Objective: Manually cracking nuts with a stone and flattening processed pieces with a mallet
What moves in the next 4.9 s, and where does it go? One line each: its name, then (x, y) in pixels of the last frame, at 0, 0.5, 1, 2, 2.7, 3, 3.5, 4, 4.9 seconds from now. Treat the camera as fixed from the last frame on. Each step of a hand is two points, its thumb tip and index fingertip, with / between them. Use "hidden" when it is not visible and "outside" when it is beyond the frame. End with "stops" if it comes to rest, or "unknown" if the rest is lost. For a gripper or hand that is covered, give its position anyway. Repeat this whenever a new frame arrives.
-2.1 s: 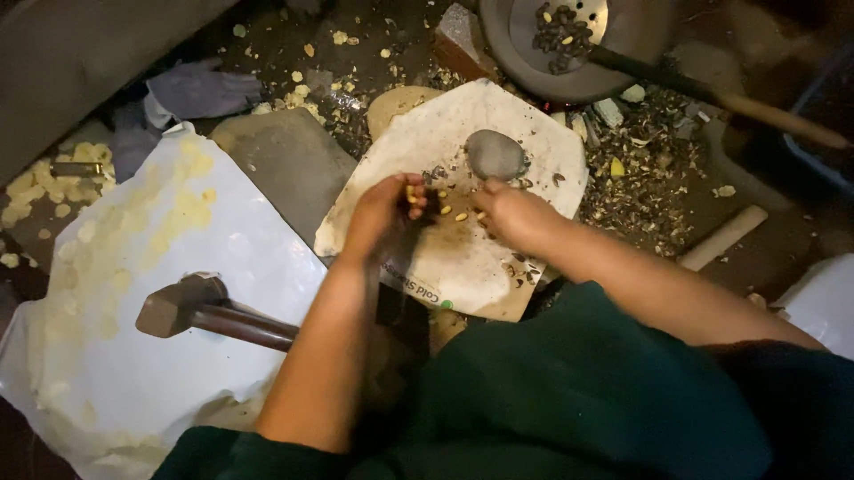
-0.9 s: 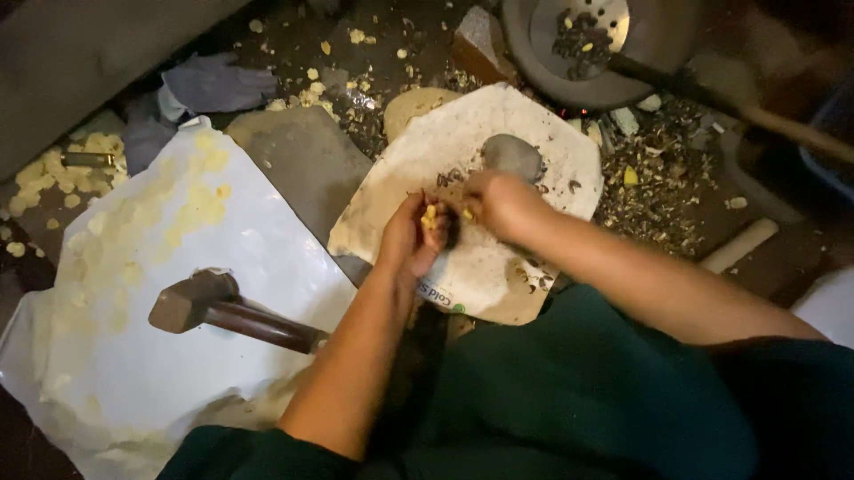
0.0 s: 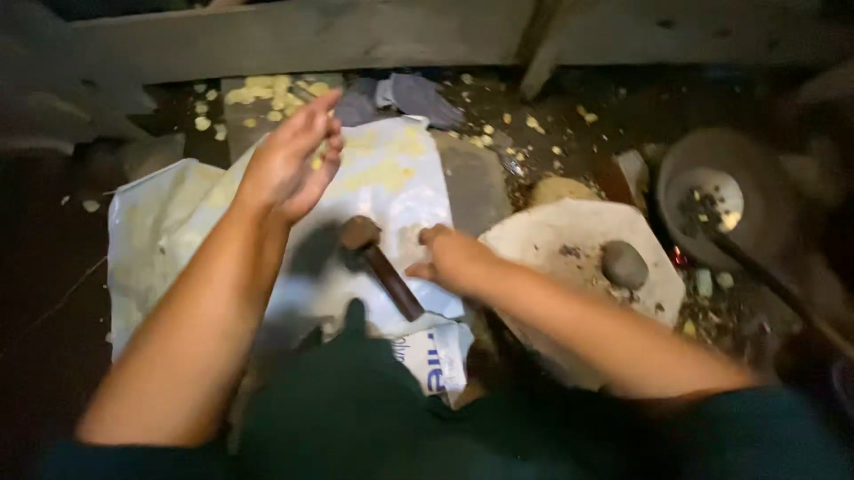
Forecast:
brown metal mallet: (375, 257) (439, 216) (443, 177) (418, 192) (400, 151) (401, 211) (387, 197) (376, 206) (334, 146)
handful of yellow kernels: (318, 160) hidden hidden (373, 205) (359, 214) (352, 218) (342, 225) hidden hidden
left hand: (320, 119)/(334, 95) (409, 208)/(411, 202) (399, 202)/(404, 195) (374, 209)/(374, 200) (375, 215)/(375, 213) (358, 229)/(349, 219) (346, 228)/(339, 223) stops
right hand: (413, 273)/(426, 246) (434, 238)/(458, 225) (439, 203)/(469, 191) (421, 219)/(447, 204) (400, 185)/(426, 190) (408, 238)/(433, 221) (394, 223)/(419, 212) (386, 234)/(410, 216) (351, 186)/(361, 168)

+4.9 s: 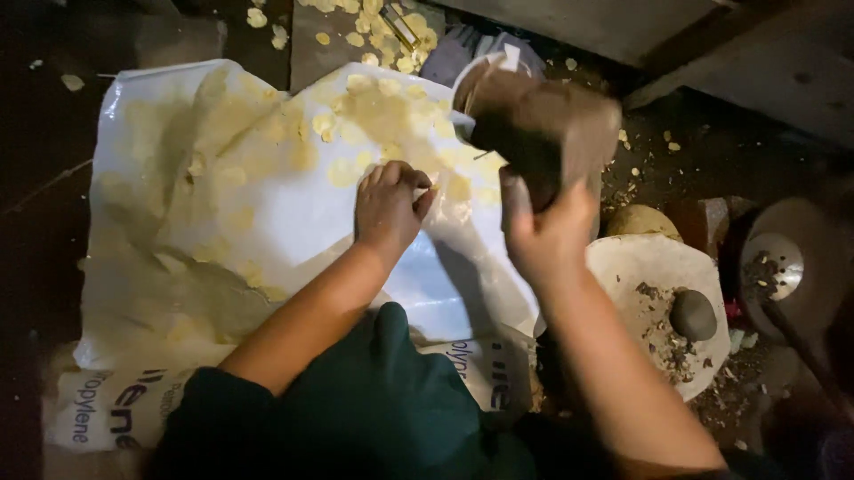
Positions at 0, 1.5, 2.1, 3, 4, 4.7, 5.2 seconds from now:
brown metal mallet: (540, 133) (468, 105) (404, 143) (496, 247) (535, 263) stops
long-handled perforated ladle: (790, 333) (790, 333) (790, 333) (790, 333) (790, 333) outside outside
stained off-white cloth mat: (651, 309) (651, 309) (651, 309) (651, 309) (666, 365) (664, 355) (664, 355)
batch of dark roasted nuts with yellow kernels: (765, 271) (765, 271) (765, 271) (765, 271) (765, 271) (826, 351) (832, 351)
left hand: (430, 200)/(422, 189) (377, 197)/(360, 157) (350, 199)/(330, 168) (359, 145)/(336, 104) (642, 317)/(669, 307) (637, 392)/(636, 392) (662, 340)/(647, 334)
right hand: (515, 179)/(537, 164) (444, 153)/(473, 139) (409, 189)/(436, 178) (482, 288)/(492, 276) (733, 409)/(750, 407) (848, 444)/outside outside/(836, 471)

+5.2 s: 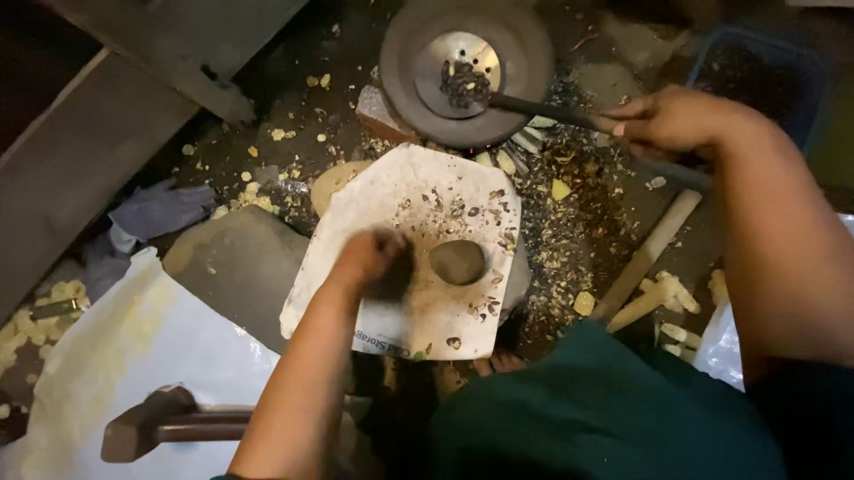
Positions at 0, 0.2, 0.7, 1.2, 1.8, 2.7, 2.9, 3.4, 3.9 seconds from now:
long-handled perforated ladle: (540, 111) (530, 103) (494, 120) (454, 174) (509, 207) (762, 195) (756, 197) (752, 193) (743, 189)
batch of dark roasted nuts with yellow kernels: (463, 84) (467, 80) (462, 78) (445, 97) (398, 241) stops
left hand: (397, 245)/(395, 247) (387, 246)/(383, 223) (404, 254)/(385, 231) (421, 260)/(363, 223) (418, 261)/(368, 224) (416, 258)/(372, 225) (416, 256)/(369, 224) (412, 258)/(369, 225) (399, 254)/(370, 226)
right hand: (620, 133)/(611, 124) (626, 131)/(610, 119) (621, 129)/(616, 122) (642, 168)/(628, 140) (623, 264)/(618, 221) (758, 237)/(750, 236) (773, 243)/(769, 254) (782, 237)/(775, 233) (775, 247)/(760, 248)

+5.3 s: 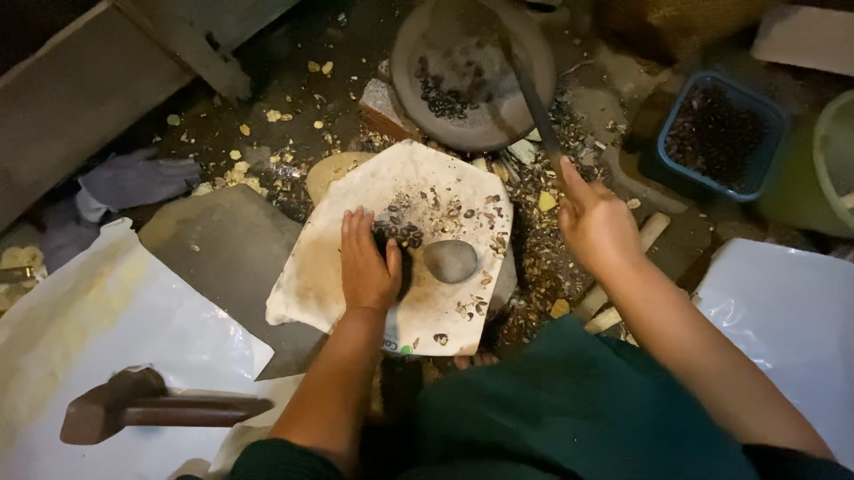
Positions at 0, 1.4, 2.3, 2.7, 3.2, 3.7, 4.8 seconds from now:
round grey stone: (451, 260) (484, 227) (457, 224) (425, 211) (429, 216) (405, 221) (405, 207)
long-handled perforated ladle: (520, 80) (480, 128) stops
batch of dark roasted nuts with yellow kernels: (396, 232) (405, 222) (404, 215) (382, 224) (387, 216) (385, 247) (385, 247)
left hand: (393, 242)/(373, 215) (429, 248)/(427, 241) (430, 242)/(416, 224) (400, 234)/(399, 232) (400, 222)/(400, 202) (412, 270)/(369, 226) (413, 269)/(372, 227)
right hand: (567, 211)/(560, 164) (468, 228)/(471, 209) (455, 239)/(455, 214) (425, 223)/(422, 190) (426, 233)/(428, 205) (408, 240)/(399, 210) (409, 223)/(402, 199)

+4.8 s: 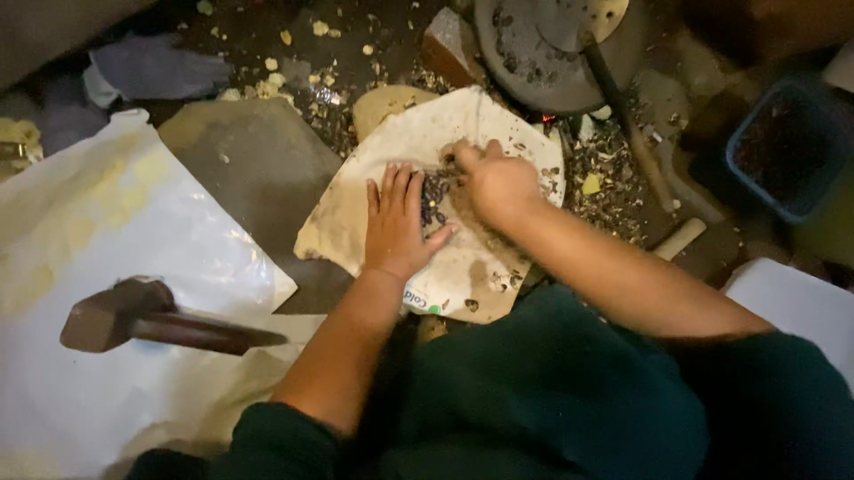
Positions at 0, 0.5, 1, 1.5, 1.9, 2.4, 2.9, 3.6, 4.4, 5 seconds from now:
round grey stone: (460, 160) (479, 169) (443, 148) (458, 151) (509, 159) (490, 175) (505, 176) (474, 211) (471, 231) (465, 215)
left hand: (453, 228)/(421, 173) (452, 231)/(423, 175) (445, 227)/(430, 191) (440, 227)/(438, 212) (471, 196)/(468, 194) (427, 216)/(429, 210) (434, 224)/(440, 214) (422, 222)/(414, 207) (444, 225)/(442, 209) (434, 239)/(433, 211)
right hand: (463, 178)/(462, 151) (475, 182)/(486, 157) (443, 165)/(445, 132) (448, 171)/(465, 148) (502, 169)/(520, 147) (487, 189)/(497, 155) (495, 184)/(510, 163) (477, 222)/(484, 188) (474, 250)/(479, 225) (467, 228)/(479, 203)

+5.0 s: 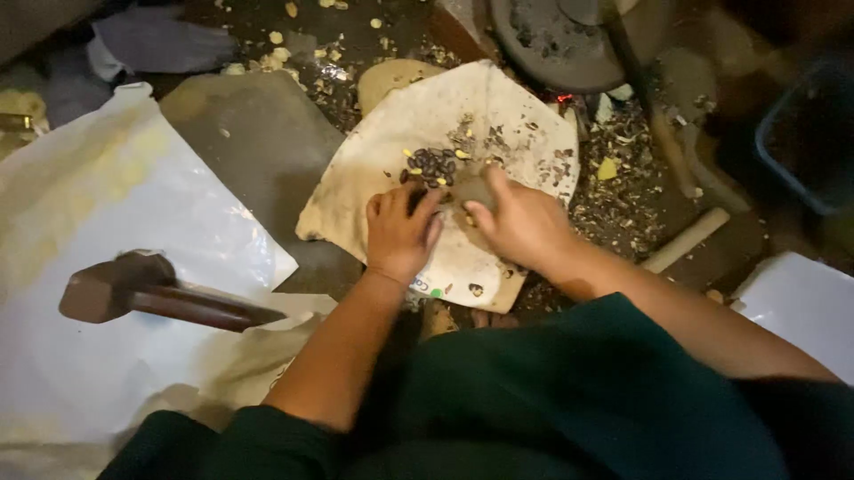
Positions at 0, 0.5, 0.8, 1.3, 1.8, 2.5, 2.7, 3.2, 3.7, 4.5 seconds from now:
round grey stone: (472, 195) (472, 189) (545, 163) (507, 167) (519, 159) (550, 171) (548, 174) (526, 171) (543, 172) (549, 195)
left hand: (440, 220)/(439, 190) (442, 196)/(441, 190) (507, 175)/(503, 166) (491, 262)/(475, 252) (494, 258)/(477, 250) (491, 190)/(507, 166) (497, 193)/(502, 157) (482, 235)/(471, 221) (478, 229)/(474, 208) (486, 223)/(482, 200)
right hand: (474, 208)/(487, 182) (470, 214)/(486, 196) (539, 176)/(557, 153) (506, 191)/(514, 162) (515, 177)/(529, 151) (547, 186)/(560, 158) (543, 194)/(557, 162) (516, 186)/(527, 150) (530, 190)/(546, 158) (612, 122)/(598, 103)

